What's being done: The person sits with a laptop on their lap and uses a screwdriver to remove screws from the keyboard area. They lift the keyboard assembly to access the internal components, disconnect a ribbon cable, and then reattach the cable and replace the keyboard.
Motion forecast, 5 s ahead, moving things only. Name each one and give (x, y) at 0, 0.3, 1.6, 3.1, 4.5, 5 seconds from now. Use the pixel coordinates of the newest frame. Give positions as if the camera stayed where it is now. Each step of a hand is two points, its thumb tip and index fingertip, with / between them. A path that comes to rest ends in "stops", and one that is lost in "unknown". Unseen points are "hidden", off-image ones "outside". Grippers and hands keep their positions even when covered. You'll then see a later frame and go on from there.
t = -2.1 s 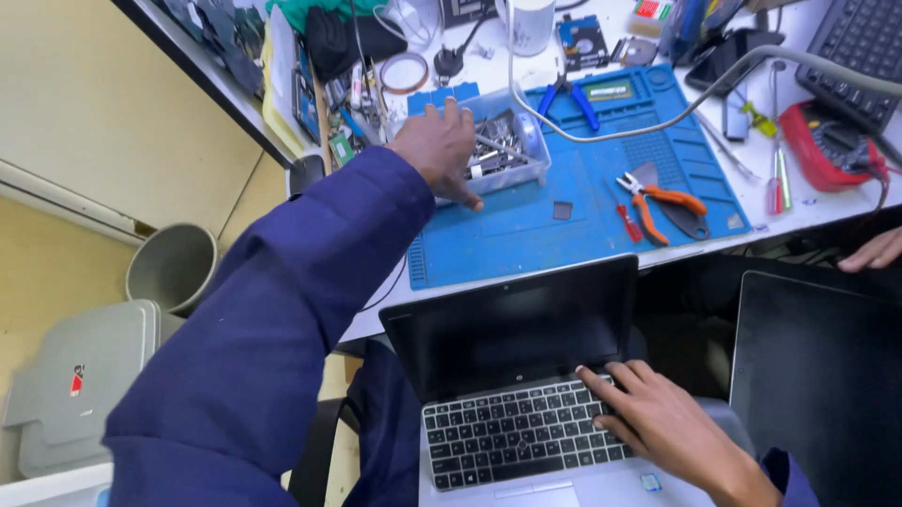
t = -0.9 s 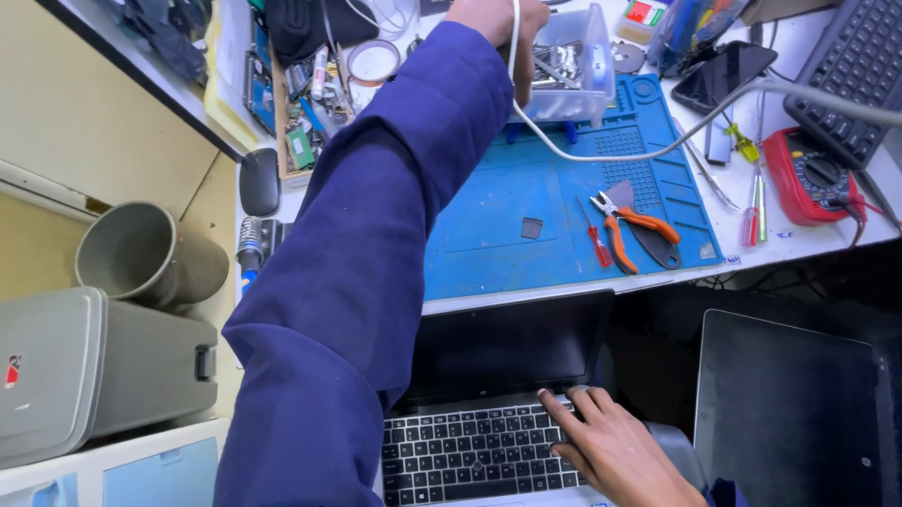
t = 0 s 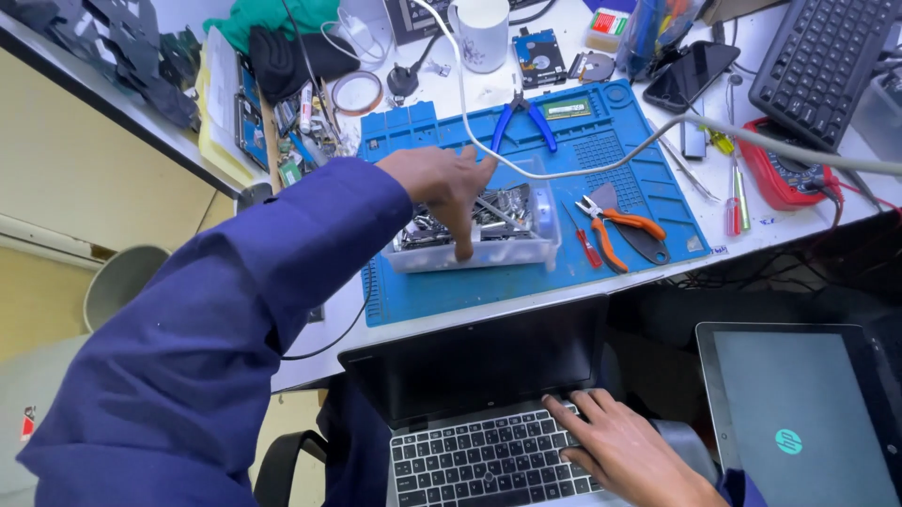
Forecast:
clear plastic box of scrap parts: (476, 223) (459, 203) (434, 193) stops
left hand: (470, 263)/(495, 162) (447, 251)/(470, 153) (519, 258)/(518, 244) (522, 244)/(507, 247) (536, 234)/(516, 244) (546, 241)/(524, 251)

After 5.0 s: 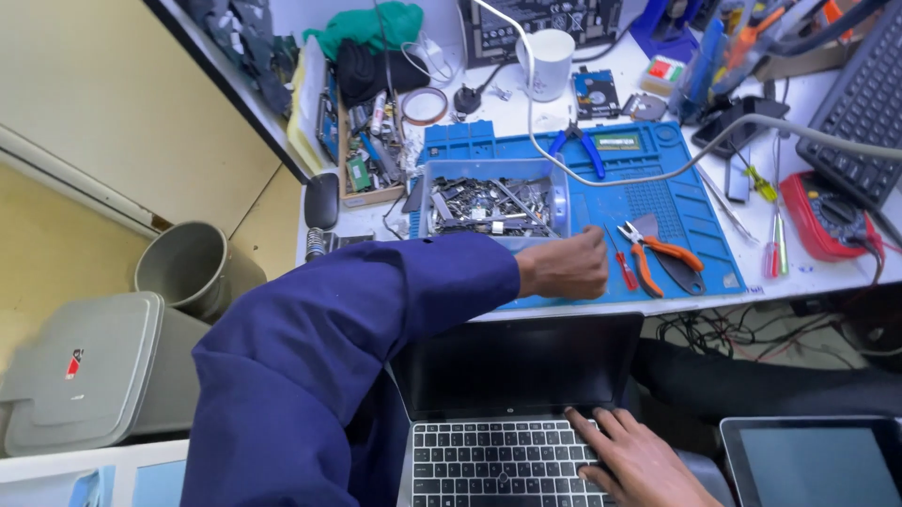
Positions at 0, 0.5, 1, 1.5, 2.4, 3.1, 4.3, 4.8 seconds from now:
left hand: (596, 265)/(573, 272) (544, 441)/(533, 433) (494, 438)/(513, 428) (522, 383)/(516, 369) (528, 431)/(547, 417) (529, 435)/(542, 424) (516, 428)/(538, 425) (518, 432)/(539, 426)
right hand: (580, 472)/(569, 409) (571, 453)/(569, 422) (576, 457)/(571, 414) (529, 412)/(530, 356) (395, 181)/(401, 196) (421, 215)/(426, 211) (511, 294)/(501, 279) (630, 302)/(675, 264)

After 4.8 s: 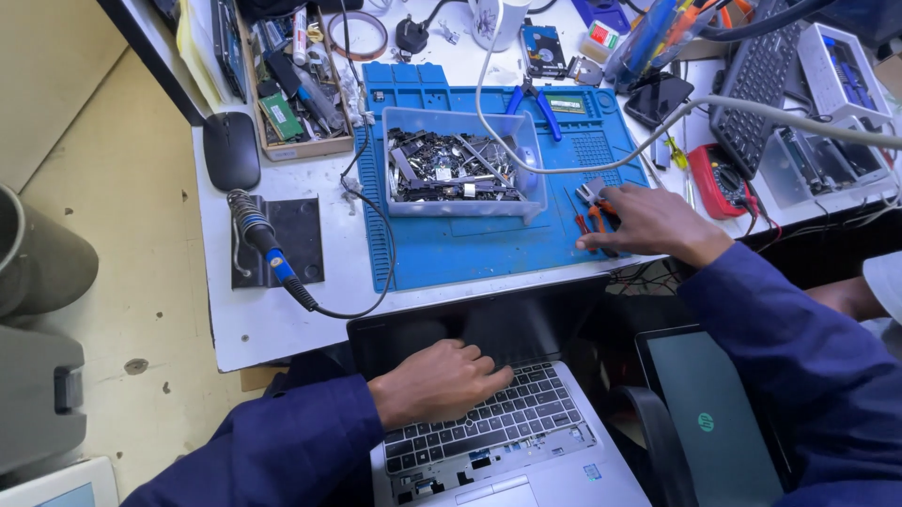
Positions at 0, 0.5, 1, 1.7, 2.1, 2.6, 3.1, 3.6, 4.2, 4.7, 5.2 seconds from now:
orange-handled pliers: (598, 208) (597, 219) (593, 191) (593, 191) (593, 191) (593, 191) (593, 191) (595, 197) (597, 202) (602, 162) (559, 116)
black-handled metal scraper: (598, 190) (598, 190) (598, 190) (598, 190) (621, 217) (642, 202) (603, 173) (577, 181) (582, 170) (610, 126) (545, 68)
left hand: (485, 381)/(504, 371) (483, 386)/(505, 374) (484, 387)/(499, 378) (483, 389)/(487, 383) (484, 390)/(482, 387) (483, 390)/(483, 385) (481, 390)/(482, 385) (478, 394)/(479, 387) (477, 394)/(472, 390) (479, 397)/(471, 393) (476, 401)/(467, 400)
right hand: (577, 245)/(608, 208) (599, 227)/(595, 207) (622, 204)/(623, 198) (631, 192)/(631, 192) (613, 234)/(621, 213) (653, 217)/(659, 189) (612, 183)/(607, 179) (571, 198)/(587, 181) (572, 197)/(584, 179) (597, 145)/(601, 132) (540, 101)/(554, 92)

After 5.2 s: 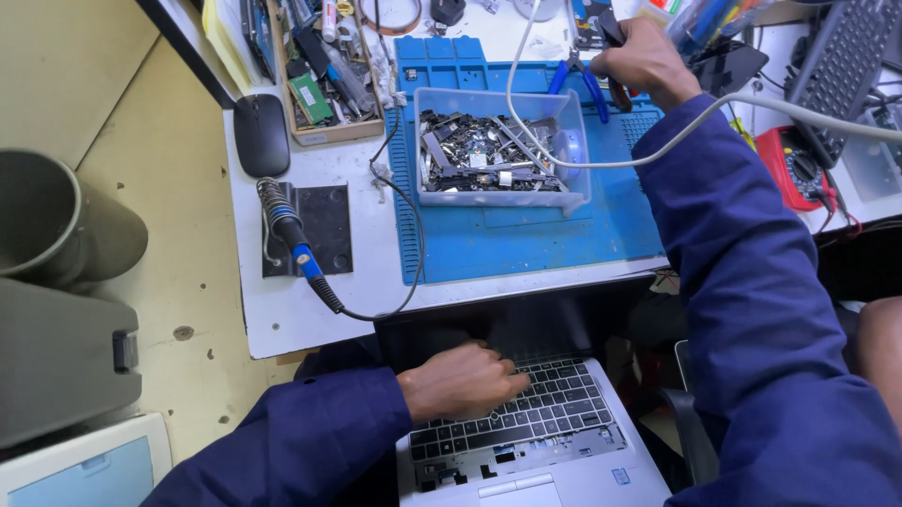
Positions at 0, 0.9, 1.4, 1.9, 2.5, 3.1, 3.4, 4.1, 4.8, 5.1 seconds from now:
orange-handled pliers: (619, 87) (605, 104) (375, 147) (311, 92) (317, 91) (302, 65) stops
black-handled metal scraper: (612, 31) (588, 46) (356, 66) (304, 27) (305, 35) outside outside (318, 34) stops
blue-handled cutters: (578, 79) (596, 109) (378, 153) (357, 95) (350, 101) (335, 75) stops
left hand: (510, 388)/(502, 386) (509, 387)/(497, 383) (495, 378)/(497, 364) (497, 390)/(503, 376) (495, 396)/(501, 386) (493, 397)/(503, 384) (495, 397)/(499, 383) (498, 399)/(495, 388) (493, 386)/(494, 384) (492, 384)/(494, 384)
right hand: (596, 70)/(612, 59) (573, 67)/(593, 38) (339, 112)/(349, 72) (304, 62)/(321, 59) (300, 62)/(323, 42) (310, 12)/(331, 25) (309, 15)/(326, 16) (394, 170)/(358, 137) (735, 122)/(740, 130) (726, 128)/(726, 117)

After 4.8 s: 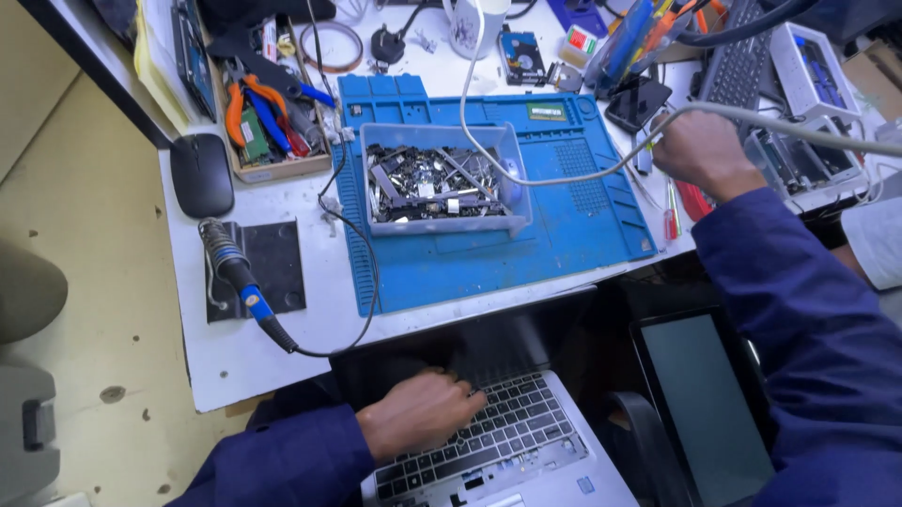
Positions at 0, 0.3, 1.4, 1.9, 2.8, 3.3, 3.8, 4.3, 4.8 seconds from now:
yellow-handled small screwdriver: (653, 142) hidden hidden hidden hidden (764, 307) (640, 312) (496, 317) hidden
long screwdriver with red translucent handle: (671, 217) (671, 217) (671, 217) (671, 217) (721, 184) (706, 293) (663, 366) (447, 305) (236, 67)
slim green screwdriver: (678, 211) hidden hidden (702, 174) (745, 182) (754, 289) (705, 367) (474, 310) (351, 194)
left hand: (463, 409)/(464, 407) (462, 407)/(464, 407) (461, 405)/(466, 401) (462, 403)/(465, 400) (467, 420)/(464, 397) (480, 368)/(474, 299) (457, 364)/(477, 351) (475, 382)/(475, 385) (471, 403)/(468, 389)
right hand: (658, 143)/(663, 149) (651, 147)/(650, 138) (681, 197)/(690, 206) (693, 194)/(697, 193) (722, 197)/(734, 205) (709, 298)/(714, 307) (660, 385)/(661, 377) (455, 321)/(451, 303) (272, 88)/(260, 88)

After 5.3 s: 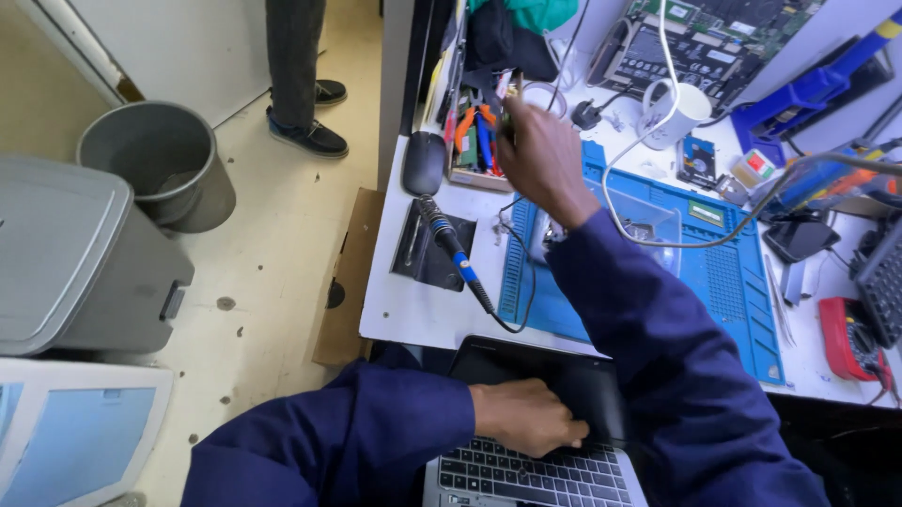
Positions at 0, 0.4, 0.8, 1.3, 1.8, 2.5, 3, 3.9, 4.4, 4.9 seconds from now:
slim green screwdriver: (506, 120) (626, 353) (817, 293) (799, 307) (717, 438) (601, 335) (502, 246) (545, 286) (804, 297) (789, 293)
metal tweezers: (778, 303) (778, 303) (778, 303) (775, 287) (650, 418) (584, 364) (480, 191) hidden hidden hidden
left hand: (572, 446)/(562, 436) (577, 451)/(552, 440) (575, 459)/(548, 448) (563, 446)/(546, 449) (577, 399)/(579, 441) (574, 438)/(558, 453) (569, 480)/(545, 458) (548, 477)/(535, 453) (550, 480)/(532, 463) (546, 484)/(529, 464)
right hand: (512, 127)/(514, 132) (620, 337)/(622, 336) (792, 292)/(805, 309) (787, 315)/(798, 325) (742, 439)/(693, 402) (590, 419)/(557, 384) (497, 239)/(473, 220) (560, 278)/(546, 262) (789, 293)/(797, 307) (783, 297)/(799, 293)

